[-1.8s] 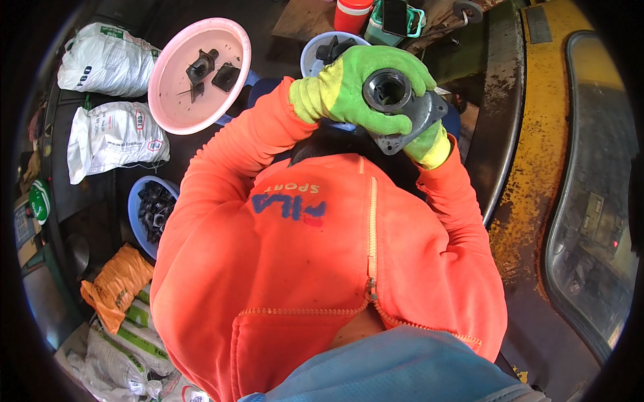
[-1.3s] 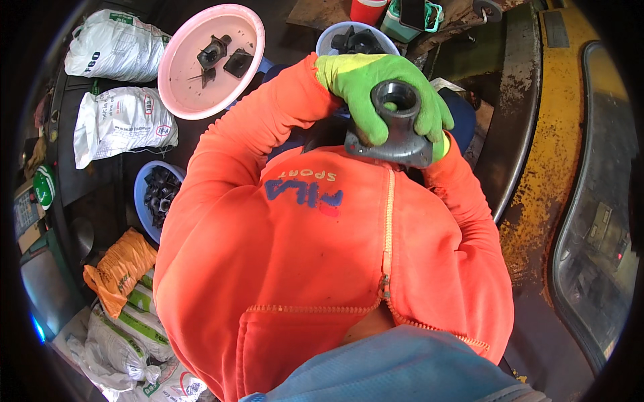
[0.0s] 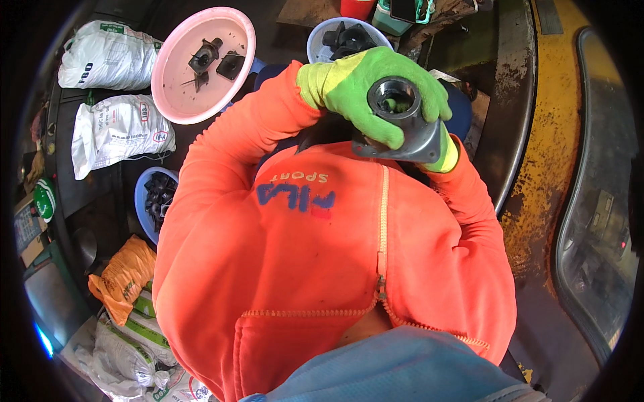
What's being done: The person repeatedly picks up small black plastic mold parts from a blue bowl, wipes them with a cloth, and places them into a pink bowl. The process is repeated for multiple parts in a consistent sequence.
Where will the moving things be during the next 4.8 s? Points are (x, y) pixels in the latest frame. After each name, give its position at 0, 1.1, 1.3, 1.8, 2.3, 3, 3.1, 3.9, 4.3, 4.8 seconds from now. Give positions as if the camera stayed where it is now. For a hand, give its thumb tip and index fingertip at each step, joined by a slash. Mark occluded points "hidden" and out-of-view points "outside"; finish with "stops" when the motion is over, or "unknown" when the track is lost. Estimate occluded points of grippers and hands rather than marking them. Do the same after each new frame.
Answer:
black plastic horn-shaped part: (397, 118) (398, 110) (388, 109) (411, 73) (405, 99) (386, 78) (388, 73) (360, 71) (360, 63) (366, 46)
small trimming knife: hidden hidden hidden hidden hidden hidden (401, 122) (397, 66) (397, 64) (390, 64)
left hand: (392, 146)/(425, 119) (391, 128)/(419, 112) (370, 128)/(420, 115) (420, 94)/(427, 55) (408, 120)/(429, 90) (388, 106)/(415, 75) (383, 84)/(416, 56) (356, 29)/(393, 49) (356, 33)/(389, 30) (357, 30)/(387, 2)
right hand: (372, 136)/(367, 91) (369, 133)/(364, 93) (355, 131)/(365, 69) (386, 66)/(389, 39) (374, 114)/(375, 78) (406, 61)/(378, 49) (420, 65)/(395, 44) (406, 74)/(400, 60) (401, 75)/(396, 57) (389, 78)/(388, 59)

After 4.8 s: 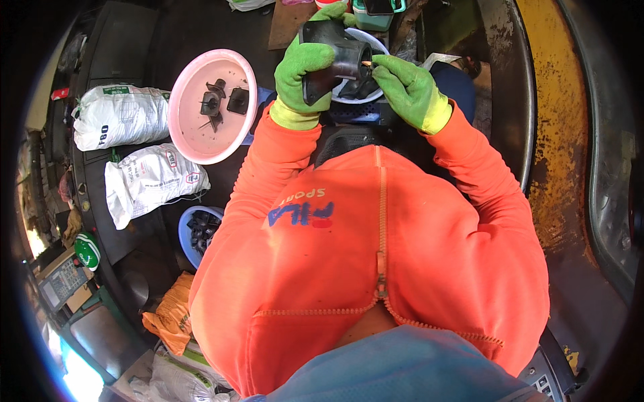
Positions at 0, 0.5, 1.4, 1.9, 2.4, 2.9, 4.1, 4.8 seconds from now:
black plastic horn-shaped part: (335, 57) (329, 51) (330, 52) (349, 72) (335, 66) (325, 55) (259, 82) hidden
small trimming knife: (369, 64) (366, 70) (393, 29) (369, 64) (371, 57) (366, 69) hidden (381, 54)
left hand: (317, 48)/(341, 8) (327, 67)/outside (352, 92)/(287, 6) (301, 40)/(359, 34) (307, 41)/(356, 26) (301, 50)/(331, 3) (220, 85)/(247, 50) (204, 219)/(208, 217)
right hand: (372, 78)/(366, 61) (368, 82)/(355, 74) (387, 35)/(362, 42) (367, 60)/(347, 42) (383, 64)/(368, 45) (374, 81)/(363, 64) (368, 45)/(359, 36) (387, 63)/(377, 54)

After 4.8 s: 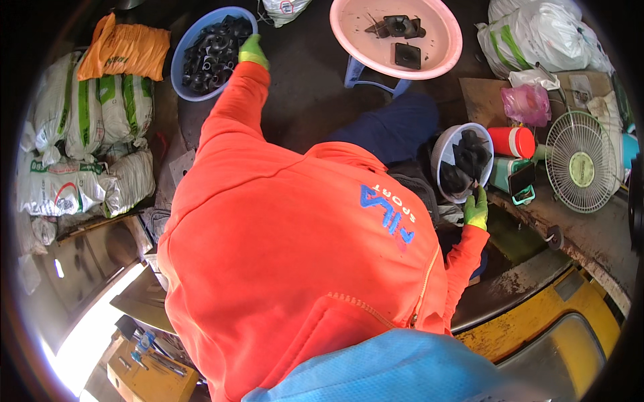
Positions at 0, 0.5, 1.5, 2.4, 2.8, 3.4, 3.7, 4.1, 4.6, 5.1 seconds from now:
black plastic horn-shaped part: hidden hidden (505, 218) (506, 255) (499, 259) (504, 256) (503, 259) (495, 260) (503, 263) (484, 257)
small trimming knife: (476, 188) (484, 201) (463, 241) hidden hidden hidden hidden hidden hidden hidden
left hand: (259, 37)/(258, 41) (461, 154)/(466, 149) (497, 230)/(519, 218) (494, 265)/(523, 258) (488, 267)/(511, 267) (491, 264)/(518, 262) (491, 268)/(520, 265) (484, 268)/(505, 272) (492, 273)/(519, 269) (469, 262)/(489, 274)
right hand: (470, 195)/(475, 184) (477, 205)/(483, 203) (505, 236)/(501, 215) (500, 235)/(516, 226) (478, 233)/(506, 227) (493, 231)/(513, 228) (492, 229)/(513, 224) (463, 238)/(500, 229) (490, 234)/(514, 228) (458, 231)/(489, 223)

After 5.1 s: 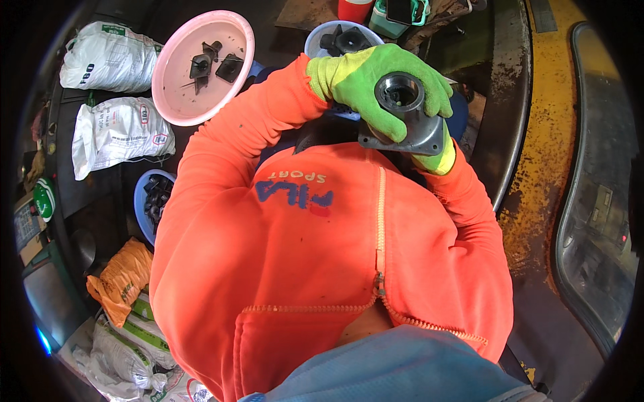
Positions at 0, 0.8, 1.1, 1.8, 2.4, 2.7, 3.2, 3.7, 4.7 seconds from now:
black plastic horn-shaped part: (401, 112) (413, 84) (425, 72) (414, 84) (405, 91) (421, 77) (409, 103) (414, 69) (381, 133)
left hand: (396, 133)/(429, 114) (419, 107)/(434, 74) (436, 90)/(439, 52) (420, 106)/(434, 73) (390, 121)/(443, 94) (434, 103)/(437, 62) (406, 126)/(429, 100) (407, 100)/(451, 49) (353, 156)/(404, 144)
right hand: (364, 123)/(369, 84) (371, 116)/(380, 67) (428, 68)/(425, 43) (371, 106)/(381, 66) (359, 100)/(373, 62) (390, 68)/(391, 38) (369, 125)/(368, 85) (366, 83)/(373, 51) (353, 145)/(354, 105)

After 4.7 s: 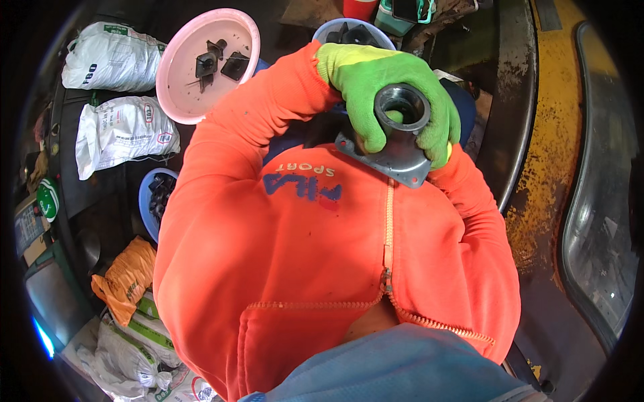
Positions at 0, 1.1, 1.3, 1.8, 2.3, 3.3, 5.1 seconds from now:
black plastic horn-shaped part: (394, 131) (403, 131) (399, 76) (419, 30) (364, 74) (332, 70) (246, 86)
left hand: (366, 153)/(417, 142) (389, 154)/(431, 140) (399, 102)/(425, 74) (432, 50)/(443, 33) (374, 51)/(390, 57) (345, 46)/(361, 49) (225, 70)/(234, 65)
right hand: (365, 142)/(365, 102) (374, 157)/(365, 123) (409, 84)/(389, 102) (544, 260)/(553, 256) (532, 385)/(529, 385) (616, 257)/(609, 263) unknown

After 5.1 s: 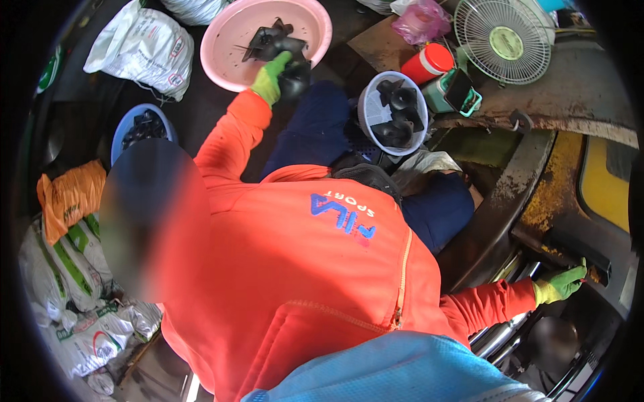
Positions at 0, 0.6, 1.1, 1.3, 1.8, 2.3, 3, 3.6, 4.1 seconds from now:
black plastic horn-shaped part: (294, 78) (284, 52) (388, 118) (389, 127) (400, 133) (364, 123) (358, 122) stops
black plastic horn-shaped part: (286, 46) (268, 53) (254, 58) stops
small trimming knife: (578, 280) (569, 271) (535, 291) (520, 307) (481, 344) (483, 346) (483, 346) (482, 350) hidden
yellow sliding machine door with window: (610, 183) (607, 184) (612, 260) (594, 330) stops
left hand: (286, 53)/(296, 54) (280, 38)/(286, 35) (388, 107)/(402, 110) (390, 151)/(413, 130) (402, 117)/(413, 128) (367, 118)/(376, 122) (361, 117)/(369, 121) (362, 118)/(370, 123) (361, 122)/(367, 126)
right hand: (585, 269)/(582, 258) (571, 254)/(568, 248) (560, 300)/(561, 286) (547, 317)/(548, 306) (491, 383)/(487, 373) (485, 389)/(487, 380) (481, 392)/(511, 382) (480, 394)/(509, 385) unknown

